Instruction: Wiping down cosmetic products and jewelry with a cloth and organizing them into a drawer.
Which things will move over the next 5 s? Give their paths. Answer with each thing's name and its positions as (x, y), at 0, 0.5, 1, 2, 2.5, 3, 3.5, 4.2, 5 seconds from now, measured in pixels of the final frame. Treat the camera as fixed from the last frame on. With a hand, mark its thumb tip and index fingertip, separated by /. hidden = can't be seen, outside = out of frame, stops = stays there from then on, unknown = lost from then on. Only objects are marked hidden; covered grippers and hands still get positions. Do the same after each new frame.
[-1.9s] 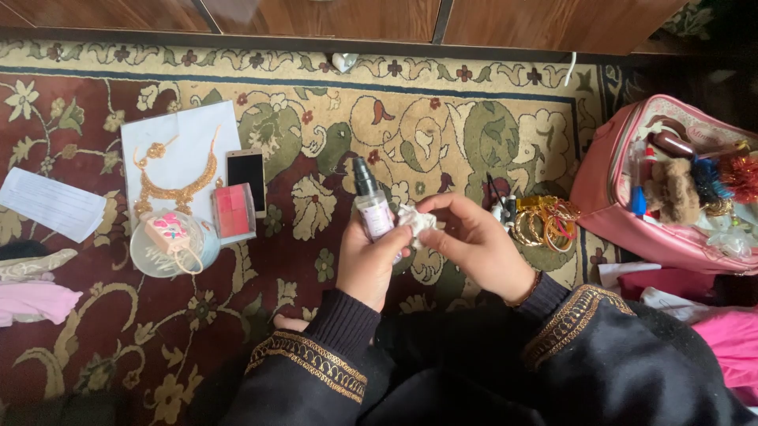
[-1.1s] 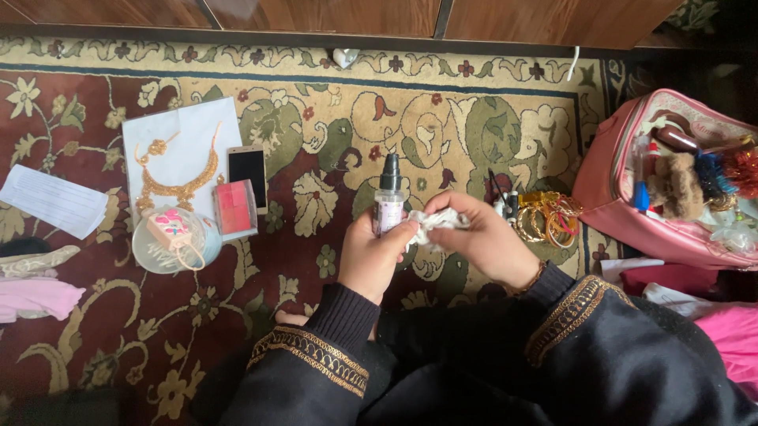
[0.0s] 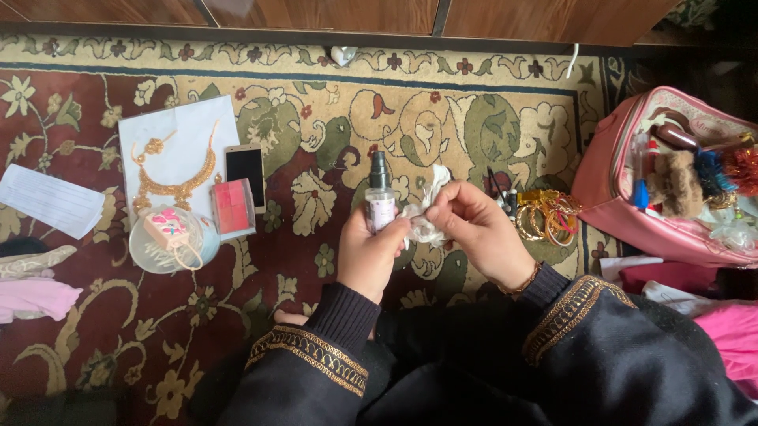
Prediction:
clear pump bottle with black cap: (380, 199) (371, 198) (376, 196) (368, 197) (373, 198) (365, 197) (379, 200) (363, 199) (391, 207)
crumpled white wipe: (426, 213) (417, 216) (409, 219) (413, 220) (420, 222) (413, 221) (421, 227) (411, 221) (422, 216)
left hand: (408, 225)/(398, 212) (402, 226)/(385, 203) (419, 221)/(407, 192) (399, 220)/(380, 191) (412, 221)/(394, 199) (407, 220)/(390, 208) (420, 231)/(402, 202) (409, 222)/(388, 196) (410, 227)/(397, 198)
right hand: (427, 209)/(434, 209) (443, 217)/(429, 208) (413, 238)/(404, 203) (452, 196)/(450, 189) (419, 224)/(419, 202) (426, 219)/(430, 190) (432, 209)/(428, 211) (414, 225)/(412, 230) (425, 221)/(426, 224)

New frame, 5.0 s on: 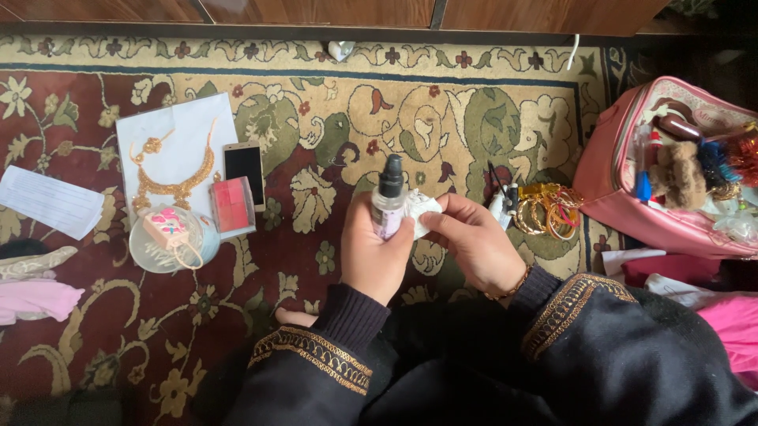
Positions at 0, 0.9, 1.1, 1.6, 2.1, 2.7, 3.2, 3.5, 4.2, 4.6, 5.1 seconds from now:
clear pump bottle with black cap: (388, 204) (401, 203) (401, 208) (431, 220) (429, 205) (427, 213) (437, 220) (427, 218) (426, 230) (392, 204) (120, 224)
crumpled white wipe: (420, 212) (410, 239) (425, 219) (453, 197) (431, 216) (445, 200) (449, 208) (495, 175) (442, 204) (420, 216) (399, 248)
left hand: (408, 223)/(395, 194) (370, 204)/(401, 214) (369, 205)/(411, 213) (420, 219)/(436, 216) (426, 217)/(427, 214) (439, 230)/(410, 206) (444, 236)/(431, 223) (443, 236)/(415, 218) (436, 247)/(414, 220) (391, 211)/(400, 200) (181, 216)/(133, 197)
right hand: (424, 217)/(424, 220) (417, 241)/(416, 233) (430, 223)/(429, 219) (456, 194)/(456, 196) (440, 215)/(439, 215) (459, 198)/(458, 204) (459, 203)/(452, 207) (492, 173)/(490, 169) (450, 203)/(446, 199) (424, 220)/(421, 215) (400, 252)/(392, 244)

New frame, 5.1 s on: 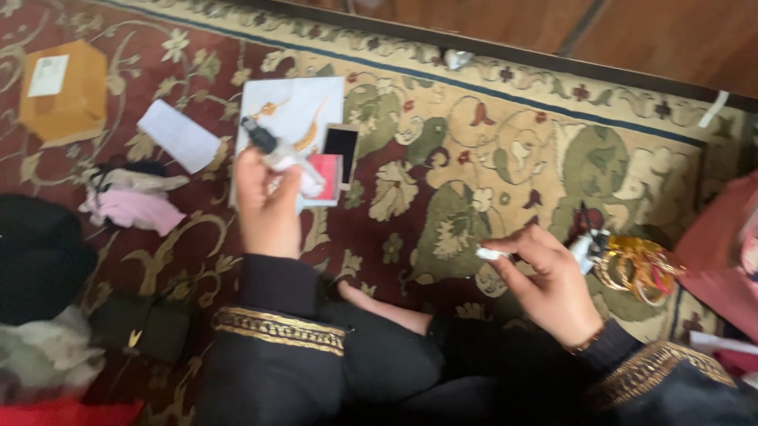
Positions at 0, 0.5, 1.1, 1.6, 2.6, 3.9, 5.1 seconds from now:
clear pump bottle with black cap: (284, 159) (221, 216) (239, 212) hidden hidden (236, 216) (236, 216)
crumpled white wipe: (489, 253) (479, 248) (479, 246) (621, 238) outside (518, 242) (506, 263)
thin metal tweezers: hidden hidden hidden hidden (610, 208) (525, 227) (501, 205)
left hand: (302, 170)/(273, 143) (235, 219)/(220, 212) (242, 220)/(222, 201) (315, 167)/(298, 129) (602, 223)/(587, 222) (507, 251)/(521, 215) (502, 228)/(503, 214)
right hand: (489, 257)/(484, 248) (483, 257)/(475, 241) (481, 257)/(472, 241) (625, 246)/(618, 233) outside (522, 249)/(520, 239) (510, 262)/(501, 258)

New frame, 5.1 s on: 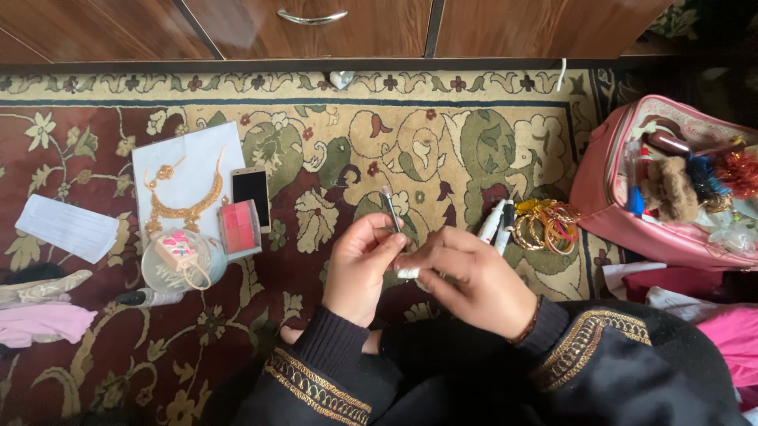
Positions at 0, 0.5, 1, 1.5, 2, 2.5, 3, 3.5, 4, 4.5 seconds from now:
crumpled white wipe: (409, 272) (419, 241) (419, 235) (420, 233) (420, 235) (420, 236) (420, 236) (422, 237) (549, 212) (620, 188)
thin metal tweezers: (392, 217) (407, 246) (236, 211) (243, 215) (250, 216) (255, 214) (249, 212) (243, 211) (241, 224) (241, 224)
left hand: (404, 236)/(403, 222) (415, 246)/(414, 224) (241, 225)/(242, 219) (246, 227)/(239, 226) (249, 228)/(240, 228) (260, 219)/(250, 226) (299, 221)/(293, 225) (251, 225)/(243, 230) (314, 201)/(304, 201) (494, 236)/(479, 222)
right hand: (412, 270)/(403, 269) (427, 247)/(421, 235) (419, 238)/(417, 232) (419, 237)/(419, 233) (420, 237)/(420, 233) (421, 238)/(419, 233) (419, 239)/(417, 234) (420, 240)/(419, 235) (553, 221)/(542, 210) (616, 195)/(616, 183)

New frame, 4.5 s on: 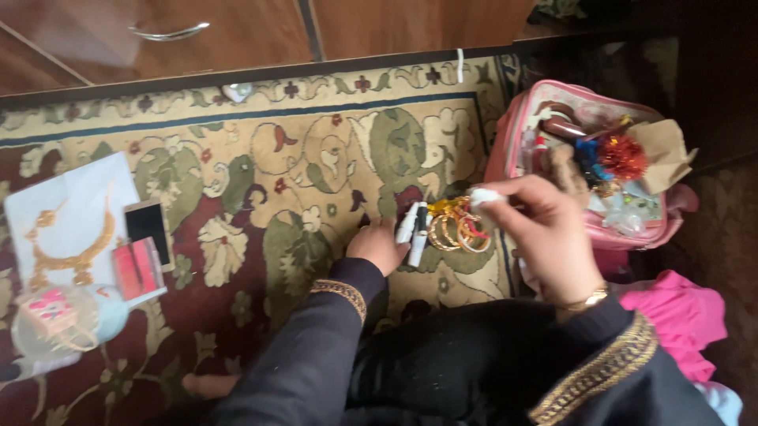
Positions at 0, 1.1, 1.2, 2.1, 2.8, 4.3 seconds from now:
crumpled white wipe: (484, 198) (189, 337) (223, 314) (310, 236) (242, 334) (389, 239)
white nasal spray bottle: (406, 224) (244, 303) (222, 313) (263, 290) (223, 282) hidden
left hand: (407, 244)/(393, 230) (230, 317)/(259, 273) (216, 314)/(252, 301) (262, 302)/(280, 311) (211, 277)/(246, 261) (193, 244)/(198, 237)
right hand: (481, 206)/(481, 192) (198, 339)/(185, 328) (237, 315)/(220, 310) (308, 242)/(311, 230) (249, 336)/(236, 327) (395, 250)/(385, 235)

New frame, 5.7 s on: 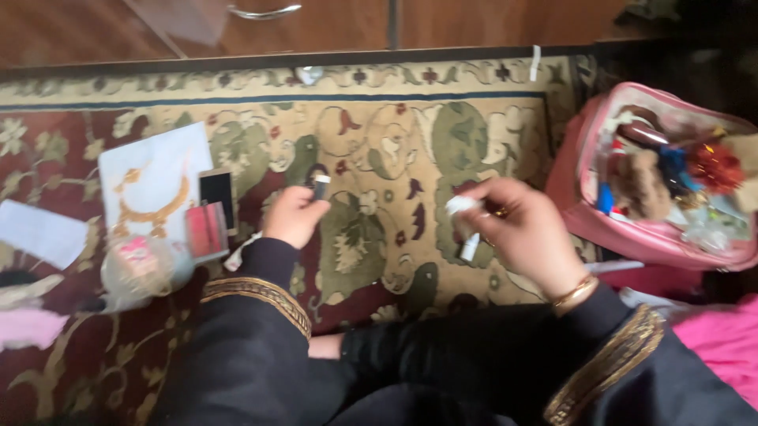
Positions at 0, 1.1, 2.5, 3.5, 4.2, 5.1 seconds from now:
crumpled white wipe: (462, 206) (559, 156) (386, 221) (388, 227) (375, 234) (367, 247)
small black cosmetic bottle: (320, 187) (238, 235) stops
white cream tube: (470, 246) (474, 225) (348, 256) stops
left hand: (329, 205)/(312, 196) (479, 254)/(460, 233) (296, 250)/(365, 271) (321, 255)/(368, 273) (322, 255)/(367, 277) (328, 256)/(366, 280)
right hand: (453, 217)/(451, 204) (555, 158)/(561, 141) (399, 225)/(393, 225) (392, 226)/(387, 220) (379, 235)/(373, 228) (377, 249)/(369, 246)

